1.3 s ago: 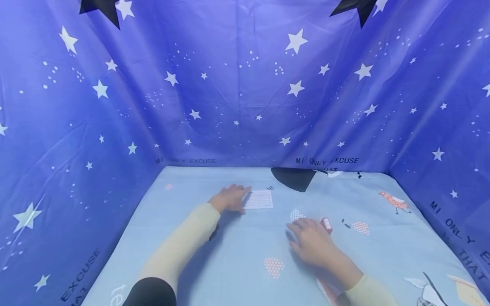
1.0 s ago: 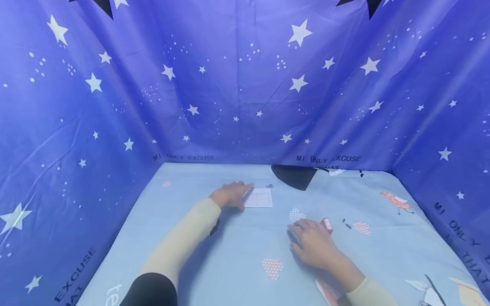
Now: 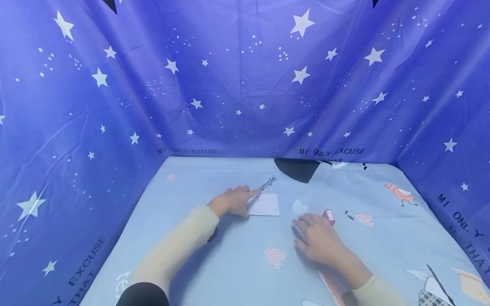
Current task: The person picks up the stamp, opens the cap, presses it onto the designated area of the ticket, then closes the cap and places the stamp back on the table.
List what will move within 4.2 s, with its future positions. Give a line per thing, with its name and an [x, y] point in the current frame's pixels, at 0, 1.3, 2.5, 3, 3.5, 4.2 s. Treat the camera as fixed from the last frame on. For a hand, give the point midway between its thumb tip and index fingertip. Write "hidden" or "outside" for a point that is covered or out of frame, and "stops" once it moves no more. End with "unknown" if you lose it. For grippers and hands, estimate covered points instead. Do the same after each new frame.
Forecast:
white paper ticket: [259, 204] [268, 234] [263, 238] stops
small red stamp: [329, 217] [329, 217] [281, 223] [272, 237] [271, 242] [279, 237]
left hand: [258, 204] [266, 235] [268, 223] [263, 238] [264, 244] [263, 239]
right hand: [298, 231] [305, 230] [283, 220] [274, 235] [275, 241] [283, 236]

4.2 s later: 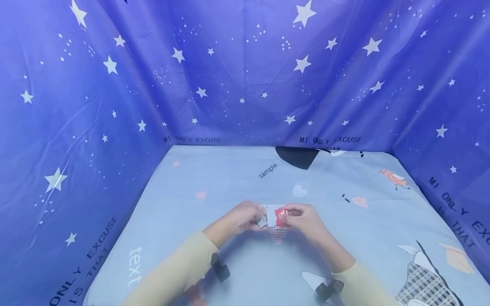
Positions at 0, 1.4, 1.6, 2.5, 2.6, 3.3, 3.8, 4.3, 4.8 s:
small red stamp: [281, 217] [325, 209] [315, 212] [285, 221] [284, 221] [284, 224] stops
translucent white stamp cap: [263, 221] hidden hidden [217, 204] stops
left hand: [266, 219] [222, 205] [226, 207] [255, 225] stops
right hand: [285, 216] [328, 207] [317, 211] [285, 223] [285, 224] [284, 226] stops

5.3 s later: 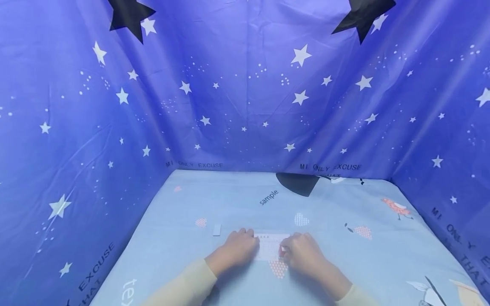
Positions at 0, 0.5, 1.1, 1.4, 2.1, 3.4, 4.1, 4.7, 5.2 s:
white paper ticket: [268, 247] [268, 247] [268, 247] [268, 247] [268, 247] [269, 245] [298, 218] [359, 216] [359, 215]
small red stamp: [283, 252] [311, 239] [323, 241] stops
right hand: [286, 256] [311, 243] [325, 242] [317, 237] [288, 242] [290, 233] [322, 205] [388, 203] unknown

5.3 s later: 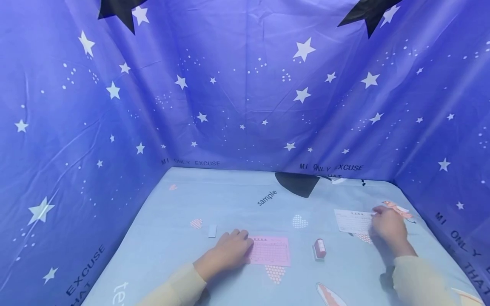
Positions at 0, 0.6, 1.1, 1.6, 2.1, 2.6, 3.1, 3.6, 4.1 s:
small red stamp: [320, 248] [320, 248] [320, 244] [302, 245] [281, 254] [282, 254] stops
right hand: [383, 213] [360, 225] [325, 241] [302, 248] [282, 255] [282, 252] [283, 252] stops

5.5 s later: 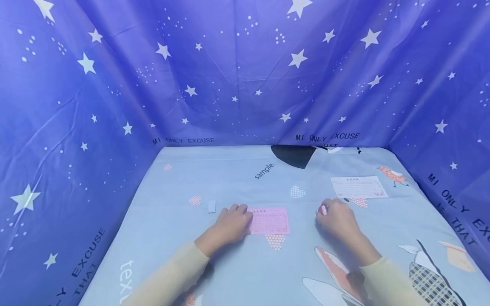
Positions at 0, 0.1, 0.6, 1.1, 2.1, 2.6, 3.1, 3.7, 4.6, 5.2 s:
pink paper ticket: [263, 221] [263, 221] [263, 221] [263, 221] [265, 221] [264, 221] [265, 221] [267, 216] [359, 190] [358, 187]
left hand: [254, 227] [254, 227] [254, 227] [254, 227] [255, 223] [255, 223] [255, 222] [248, 218] [245, 222] [245, 222]
right hand: [325, 213] [323, 211] [288, 215] [287, 215] [287, 211] [286, 212] [285, 209] [295, 209] [391, 187] [391, 182]

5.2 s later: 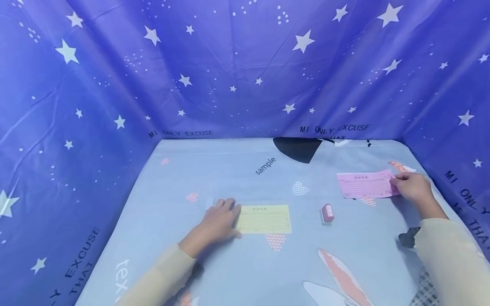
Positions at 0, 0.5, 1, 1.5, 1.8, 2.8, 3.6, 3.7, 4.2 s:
small red stamp: [328, 213] [328, 213] [297, 221] [284, 229] [284, 228] [284, 230] [283, 229] [283, 229] [301, 206]
right hand: [404, 180] [338, 206] [298, 225] [286, 235] [286, 233] [287, 233] [288, 233] [287, 233] [301, 208]

